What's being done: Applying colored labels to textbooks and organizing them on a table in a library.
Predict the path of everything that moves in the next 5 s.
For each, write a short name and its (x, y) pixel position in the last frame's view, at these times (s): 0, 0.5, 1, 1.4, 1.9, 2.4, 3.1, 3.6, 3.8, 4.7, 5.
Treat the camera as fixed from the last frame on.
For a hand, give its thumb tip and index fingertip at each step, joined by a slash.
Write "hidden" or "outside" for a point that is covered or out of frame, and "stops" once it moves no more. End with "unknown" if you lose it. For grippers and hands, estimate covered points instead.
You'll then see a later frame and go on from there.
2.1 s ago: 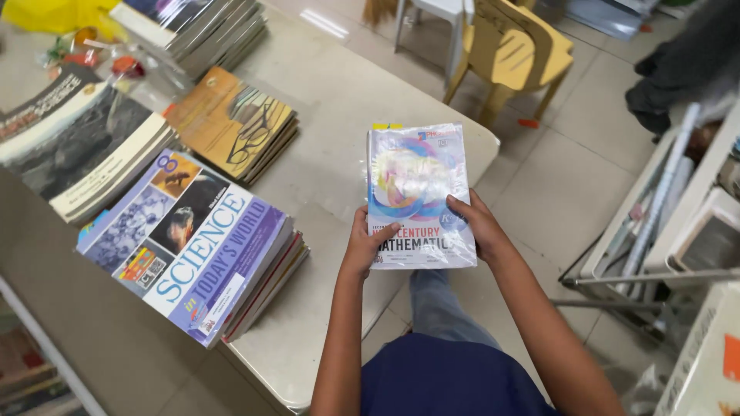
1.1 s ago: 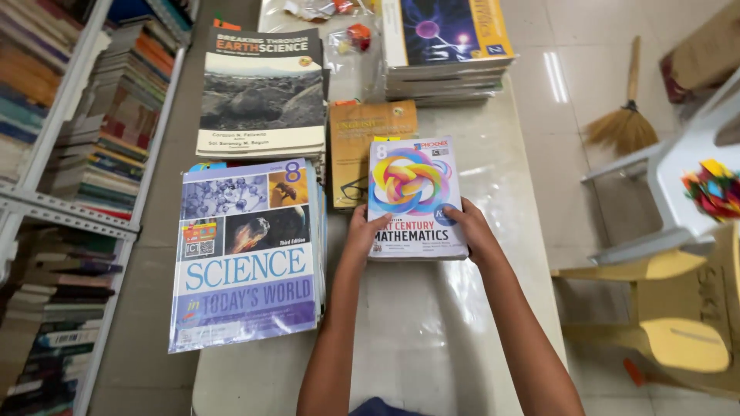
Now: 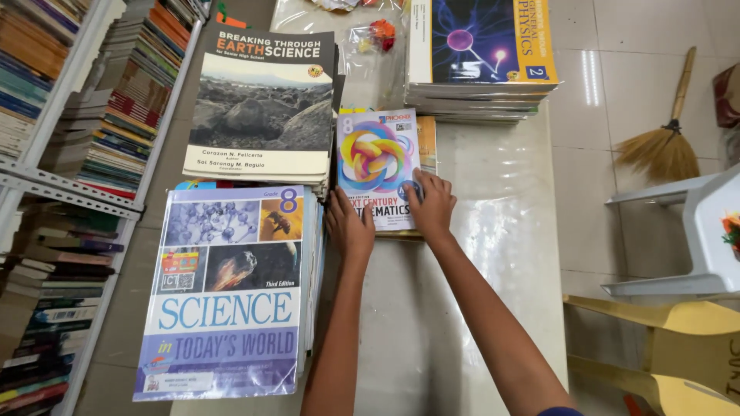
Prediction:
white Next Century Mathematics textbook: (378, 169) (379, 172) (380, 189) stops
left hand: (371, 203)/(337, 188) (373, 218)/(361, 194) (426, 312)/(408, 265) outside/(465, 372) outside outside outside outside outside outside outside
right hand: (406, 187)/(417, 170) (409, 227)/(419, 208) (424, 309)/(451, 287) outside outside outside outside outside outside outside outside

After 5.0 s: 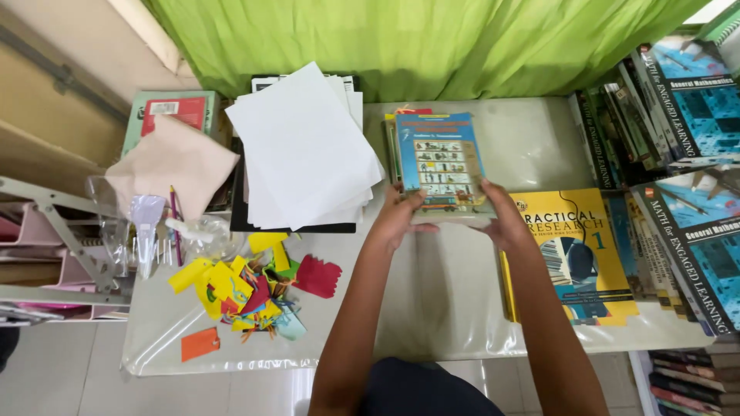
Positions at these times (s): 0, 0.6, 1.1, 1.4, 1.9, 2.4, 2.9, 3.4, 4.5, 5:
blue Structured Computer Organization textbook: (442, 164) (414, 217) (311, 301) outside outside outside outside outside outside outside
left hand: (423, 190)/(406, 181) (401, 250)/(373, 204) (300, 329)/(276, 299) outside outside outside outside outside outside outside
right hand: (488, 185)/(478, 181) (439, 232)/(433, 210) (337, 310)/(328, 269) outside/(222, 376) outside outside outside outside outside outside

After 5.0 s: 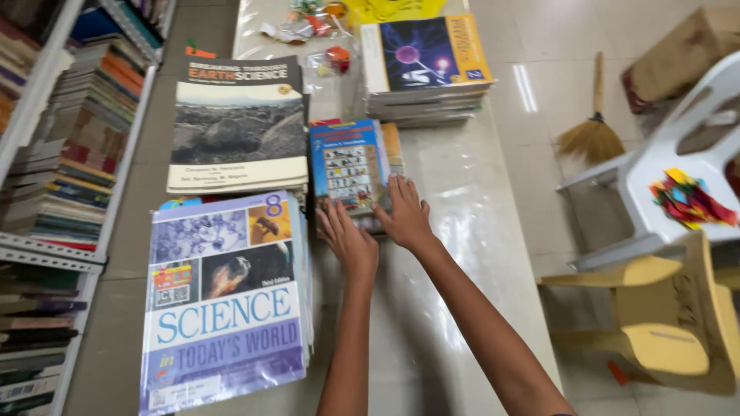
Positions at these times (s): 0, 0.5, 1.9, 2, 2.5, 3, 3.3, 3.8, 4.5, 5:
blue Structured Computer Organization textbook: (348, 171) (339, 158) stops
left hand: (363, 227)/(339, 200) (460, 311)/(451, 273) outside outside outside outside outside outside outside unknown
right hand: (374, 205)/(396, 174) (467, 317)/(493, 284) outside outside outside outside outside outside outside unknown

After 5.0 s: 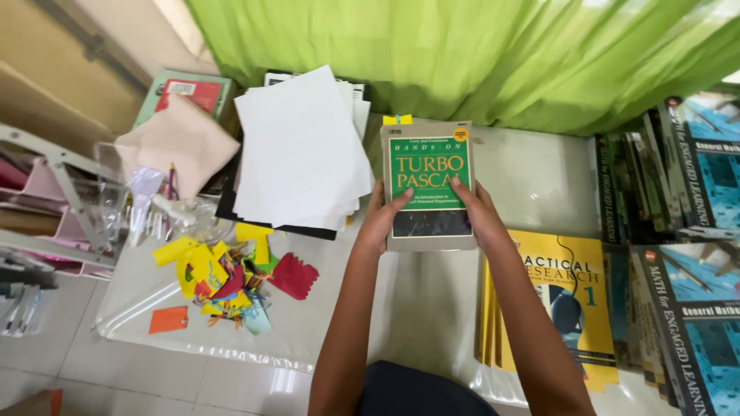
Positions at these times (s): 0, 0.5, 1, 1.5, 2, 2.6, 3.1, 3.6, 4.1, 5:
green Turbo Pascal textbook: (429, 185) (315, 223) (166, 349) outside outside outside outside outside outside outside
left hand: (410, 191)/(402, 177) (279, 257)/(262, 234) outside/(98, 404) outside outside outside outside outside outside outside
right hand: (456, 179)/(450, 176) (322, 222)/(325, 214) (145, 362)/(154, 343) outside outside outside outside outside outside outside

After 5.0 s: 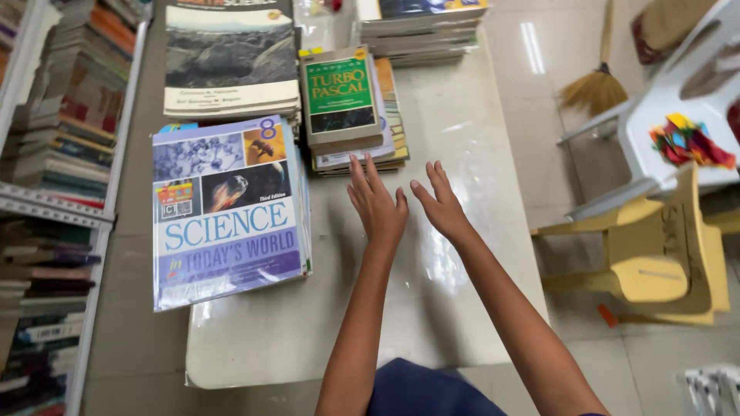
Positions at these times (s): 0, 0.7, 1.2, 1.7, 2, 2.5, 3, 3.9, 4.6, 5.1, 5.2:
left hand: (402, 189)/(367, 155) (481, 318)/(483, 271) outside outside outside outside outside outside outside outside outside
right hand: (415, 184)/(431, 162) (495, 323)/(518, 307) outside outside outside outside outside outside outside outside outside

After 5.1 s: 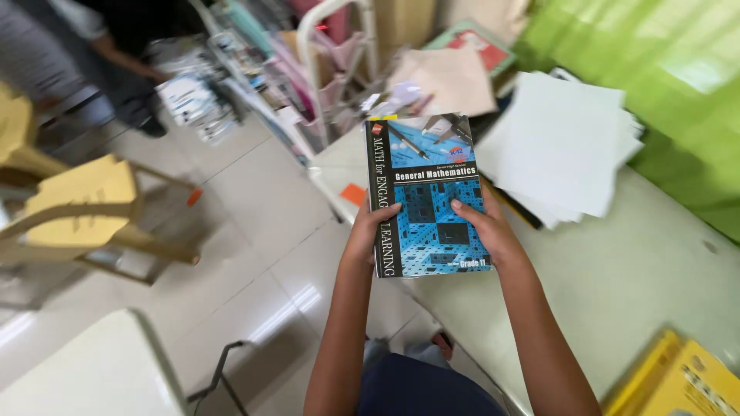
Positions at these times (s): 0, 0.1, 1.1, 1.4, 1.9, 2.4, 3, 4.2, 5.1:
blue and black General Mathematics textbook: (428, 195) (371, 202) (99, 337) outside outside outside outside outside outside
left hand: (397, 207)/(388, 183) (342, 216)/(332, 192) (105, 370)/(89, 362) outside outside outside outside outside outside
right hand: (454, 204)/(461, 178) (396, 206)/(402, 178) (118, 311)/(114, 298) (17, 413)/(10, 401) outside outside outside outside outside

